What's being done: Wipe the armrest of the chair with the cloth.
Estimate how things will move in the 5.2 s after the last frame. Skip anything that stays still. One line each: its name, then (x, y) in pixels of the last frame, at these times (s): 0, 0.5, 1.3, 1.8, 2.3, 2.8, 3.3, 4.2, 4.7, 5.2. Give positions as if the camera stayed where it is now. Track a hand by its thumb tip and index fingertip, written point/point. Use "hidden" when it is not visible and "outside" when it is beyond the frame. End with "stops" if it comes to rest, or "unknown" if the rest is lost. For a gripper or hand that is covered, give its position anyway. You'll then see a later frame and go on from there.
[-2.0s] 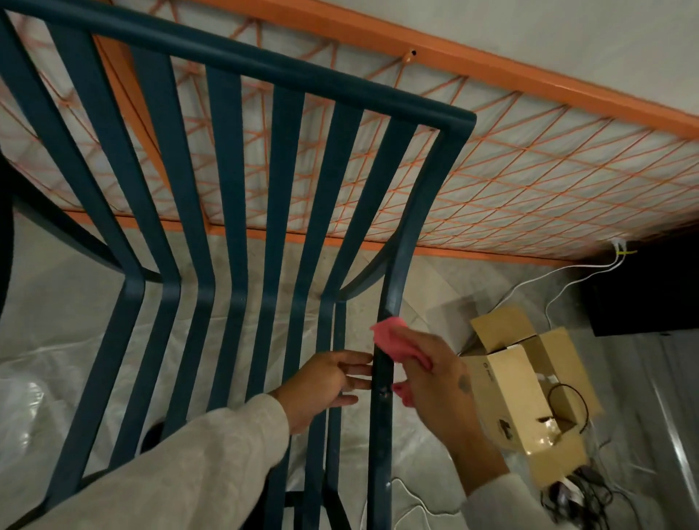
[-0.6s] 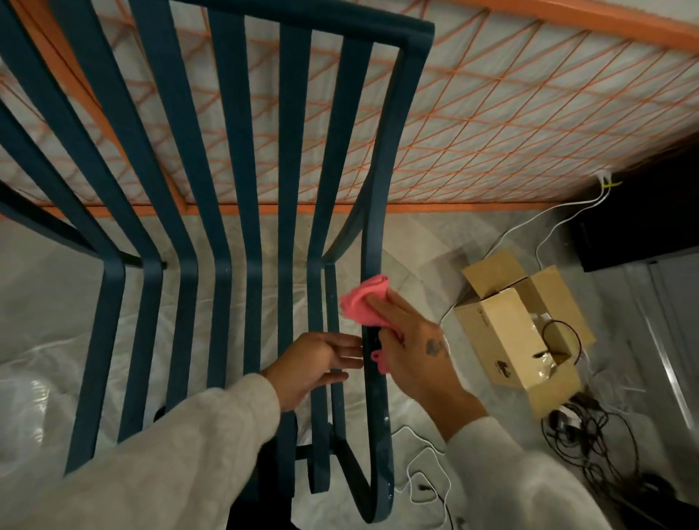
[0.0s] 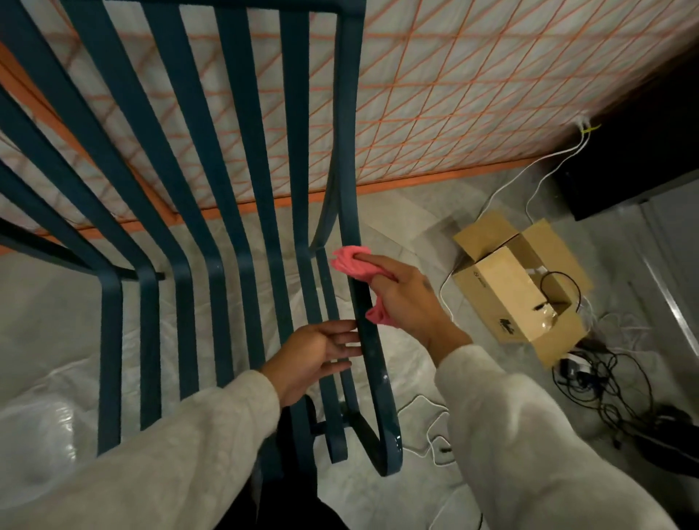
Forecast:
pink cloth: (359, 268) (379, 416) (377, 461) (391, 403) (395, 423) (386, 400) (401, 479) (392, 462) (404, 465) (368, 316)
left hand: (344, 357)/(360, 325) (331, 444)/(348, 413) (336, 453)/(346, 431) (367, 434)/(381, 410) (362, 473)/(380, 441) (364, 473)/(381, 443) (362, 491)/(383, 466) (364, 469)/(372, 447) (379, 476)/(402, 447) (366, 436)/(373, 402)
right hand: (375, 271)/(355, 254) (390, 412)/(376, 412) (391, 492)/(363, 460) (409, 416)/(391, 383) (411, 444)/(393, 415) (404, 426)/(389, 388) (419, 510)/(387, 487) (400, 494)/(370, 472) (410, 492)/(387, 465) (384, 340)/(367, 305)

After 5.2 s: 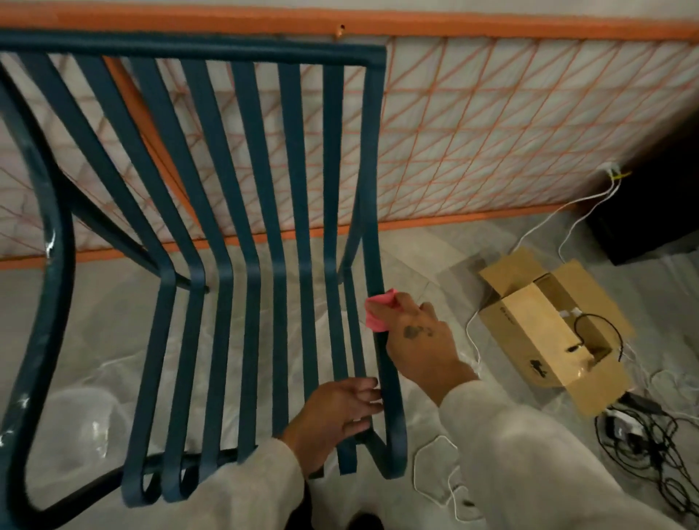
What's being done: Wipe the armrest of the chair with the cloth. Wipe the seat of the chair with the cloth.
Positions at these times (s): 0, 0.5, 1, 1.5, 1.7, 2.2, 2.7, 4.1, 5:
pink cloth: (380, 310) (397, 359) (460, 310) (439, 310) (407, 292) (347, 282) (365, 395) (333, 278) (305, 298)
left hand: (370, 415)/(379, 388) (366, 355)/(385, 333) (434, 347)/(423, 324) (427, 396)/(417, 367) (419, 409)/(398, 394) (386, 400)/(360, 400) (378, 408)/(354, 405) (368, 387)/(343, 386) (370, 392)/(340, 403)
right hand: (393, 332)/(379, 301) (408, 361)/(384, 343) (459, 317)/(438, 287) (437, 317)/(432, 306) (406, 296)/(402, 292) (354, 284)/(341, 277) (394, 393)/(365, 403) (345, 278)/(331, 271) (318, 294)/(299, 287)

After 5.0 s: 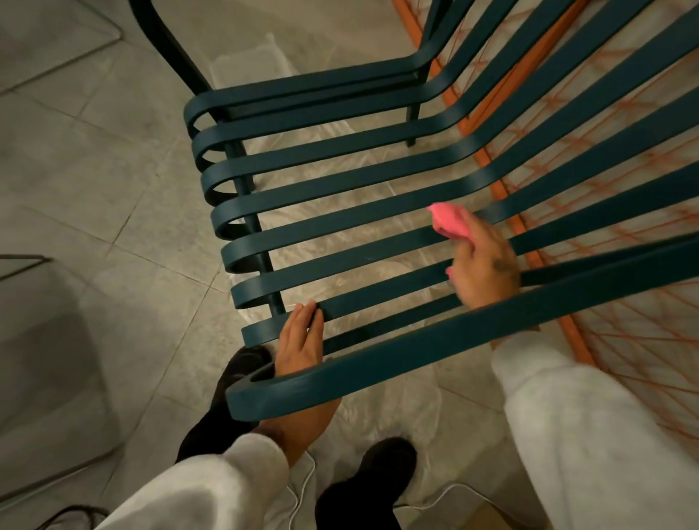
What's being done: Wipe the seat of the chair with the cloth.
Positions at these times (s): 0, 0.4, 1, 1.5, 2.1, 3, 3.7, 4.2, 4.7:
pink cloth: (450, 222) (326, 285) (390, 293) (483, 318) (391, 339) outside outside hidden hidden
left hand: (341, 350)/(318, 308) (323, 352)/(309, 306) (332, 349)/(316, 307) (317, 386)/(328, 346) (323, 389)/(343, 359) (428, 366)/(431, 331) (628, 363)/(644, 356) unknown
right hand: (461, 239)/(464, 209) (347, 321)/(318, 281) (393, 338)/(390, 303) (487, 326)/(489, 301) (392, 360)/(397, 327) (694, 287)/outside outside unknown

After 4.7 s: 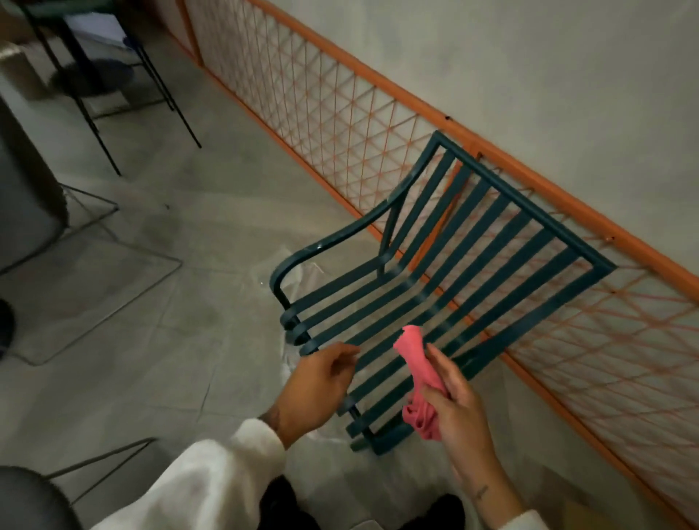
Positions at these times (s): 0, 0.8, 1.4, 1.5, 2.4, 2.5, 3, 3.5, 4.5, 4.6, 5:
pink cloth: (422, 380) (328, 278) (402, 187) (418, 164) (433, 126) (430, 134) (416, 147) (396, 164) (384, 200) (355, 219) (371, 204)
left hand: (350, 365)/(360, 351) (249, 272)/(256, 261) (348, 172)/(356, 168) (364, 157)/(372, 154) (337, 211)/(348, 213) (334, 216)/(344, 218) (323, 230)/(337, 232) (319, 233)/(334, 233) (319, 233)/(332, 233) (323, 231)/(329, 234) (303, 224)/(307, 247)
right hand: (421, 385)/(424, 345) (331, 280)/(334, 250) (403, 191)/(413, 171) (418, 166)/(429, 148) (424, 142)/(423, 135) (420, 150)/(421, 141) (413, 156)/(412, 141) (405, 176)/(393, 156) (374, 205)/(373, 200) (353, 223)/(348, 218) (379, 208)/(365, 199)

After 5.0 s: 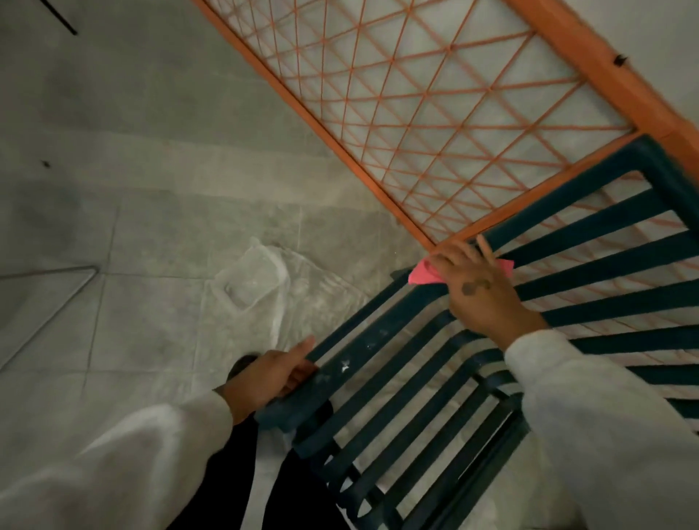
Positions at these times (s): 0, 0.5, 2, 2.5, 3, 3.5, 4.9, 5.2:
pink cloth: (442, 271) (353, 338) (247, 422) (318, 398) (355, 383) (292, 420) (328, 395) (317, 339)
left hand: (315, 337)/(324, 373) (309, 334)/(325, 378) (270, 374)/(268, 402) (293, 371)/(298, 386) (282, 388)/(291, 394) (269, 392)/(278, 405) (257, 405)/(273, 404) (279, 315)/(296, 315)
right hand: (461, 287)/(427, 255) (403, 365)/(357, 318) (224, 448)/(261, 416) (322, 416)/(351, 393) (356, 395)/(369, 373) (273, 448)/(284, 410) (347, 391)/(357, 370) (332, 346)/(344, 329)

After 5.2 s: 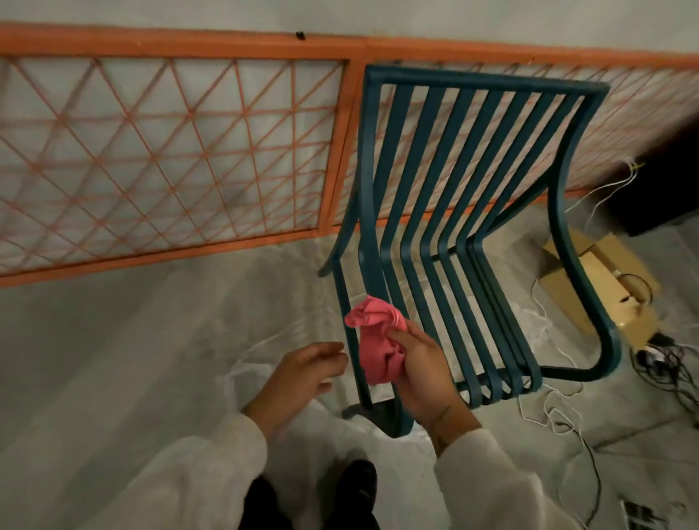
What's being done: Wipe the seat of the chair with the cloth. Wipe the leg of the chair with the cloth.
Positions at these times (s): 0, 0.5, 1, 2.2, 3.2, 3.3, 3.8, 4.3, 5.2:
pink cloth: (377, 339) (331, 369) (311, 339) (353, 324) (345, 281) (341, 263) (372, 248) (377, 304) (328, 264)
left hand: (346, 358)/(349, 346) (327, 363)/(328, 368) (318, 342)/(318, 330) (346, 243)/(353, 231) (349, 238)/(353, 231) (349, 238)/(353, 231) (350, 237)/(353, 230) (318, 270)/(319, 263) (331, 232)/(350, 216)
right hand: (388, 329)/(380, 316) (347, 366)/(334, 355) (314, 351)/(322, 332) (350, 318)/(356, 321) (336, 285)/(344, 278) (334, 268)/(339, 262) (363, 259)/(371, 246) (363, 320)/(370, 303) (334, 264)/(339, 262)

